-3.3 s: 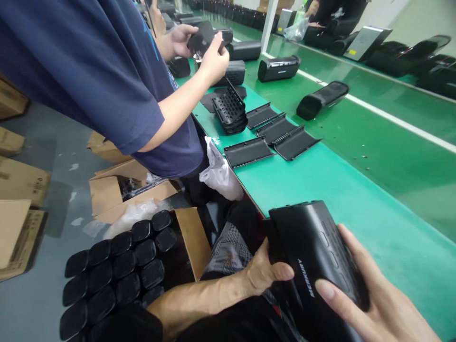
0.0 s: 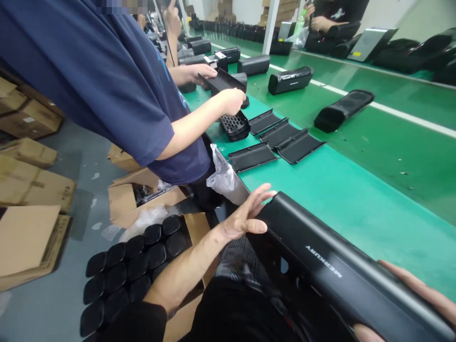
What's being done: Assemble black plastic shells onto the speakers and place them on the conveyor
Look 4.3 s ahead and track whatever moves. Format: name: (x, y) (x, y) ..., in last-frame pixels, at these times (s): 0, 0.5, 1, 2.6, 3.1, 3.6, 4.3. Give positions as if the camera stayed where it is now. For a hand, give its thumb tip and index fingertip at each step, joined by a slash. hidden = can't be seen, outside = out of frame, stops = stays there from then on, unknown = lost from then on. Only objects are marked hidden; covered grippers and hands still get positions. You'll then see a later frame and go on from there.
black speaker: (335, 271) (331, 266) (283, 286) (239, 281) (252, 268) (280, 302) (271, 289)
left hand: (265, 228)/(271, 191) (277, 247)/(280, 195) (242, 244)/(241, 217) (243, 272)/(245, 272) unknown

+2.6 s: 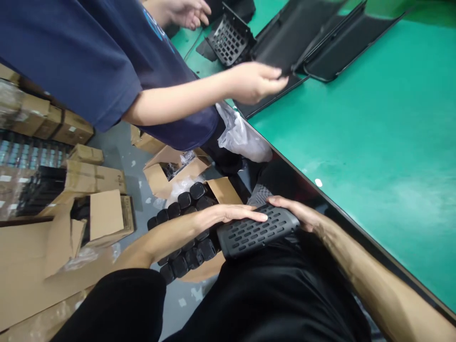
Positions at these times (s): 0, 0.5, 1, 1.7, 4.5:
black speaker: (258, 229) (270, 217) (303, 245) (293, 234) hidden
right hand: (269, 198)/(267, 197) (296, 244)/(290, 207) (321, 271)/(323, 228) (314, 232)/(310, 218) (355, 94)/(356, 118)

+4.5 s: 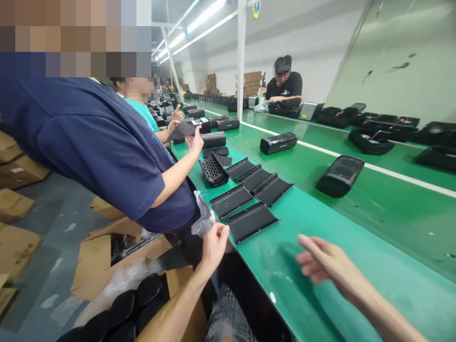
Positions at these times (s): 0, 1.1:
curved black plastic shell: (252, 221) outside
left hand: (228, 226)/(227, 235) (271, 308)/(277, 287)
right hand: (284, 231)/(290, 244) outside

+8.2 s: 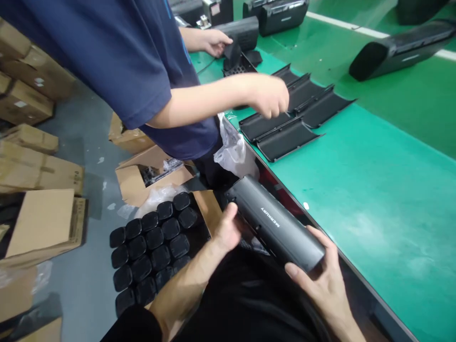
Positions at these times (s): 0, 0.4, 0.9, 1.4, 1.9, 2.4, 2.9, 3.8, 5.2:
black speaker: (276, 224) (271, 246) (265, 250) (263, 233) (260, 241) (272, 265) (289, 253) (282, 244) outside
curved black plastic shell: (260, 239) (262, 258) (260, 250) (258, 225) (256, 230) (259, 277) (273, 268) (264, 250) outside
left hand: (235, 204)/(242, 196) (240, 223)/(240, 203) (241, 218)/(234, 216) (221, 219)/(232, 229) (224, 229)/(236, 236) (254, 271)/(247, 225) (257, 260)/(250, 225) (251, 228)/(243, 222) (314, 197)/(334, 177)
right hand: (285, 257)/(305, 228) (297, 267)/(291, 238) (279, 240)/(277, 237) (285, 246)/(279, 221) (264, 233)/(257, 219) (274, 285)/(261, 234) (292, 271)/(293, 241) (287, 242)/(282, 234) outside

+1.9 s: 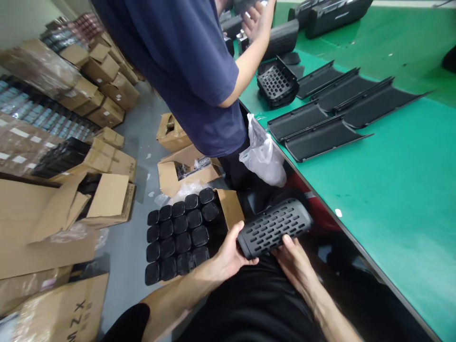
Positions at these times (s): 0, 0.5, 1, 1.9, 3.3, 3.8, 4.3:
black speaker: (274, 228) (284, 254) (308, 255) (300, 244) outside hidden hidden
curved black plastic shell: (274, 229) (271, 272) (290, 272) (282, 252) outside hidden hidden
left hand: (241, 221)/(253, 231) (266, 262)/(266, 221) (272, 258)/(269, 224) (270, 227)/(263, 221) (334, 185)/(366, 171) unknown
right hand: (282, 231)/(277, 219) (289, 288)/(279, 232) (313, 281)/(320, 253) (310, 250)/(306, 243) outside unknown

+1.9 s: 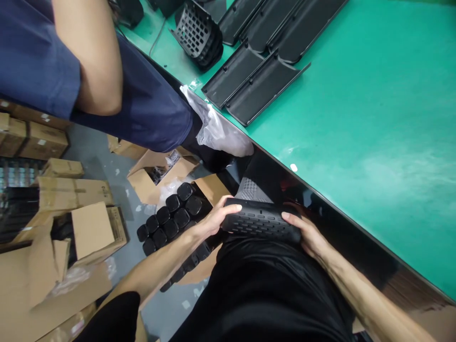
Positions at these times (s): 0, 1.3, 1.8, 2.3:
curved black plastic shell: (259, 225) outside hidden hidden
left hand: (240, 207)/(236, 201) (238, 166)/(277, 128) unknown

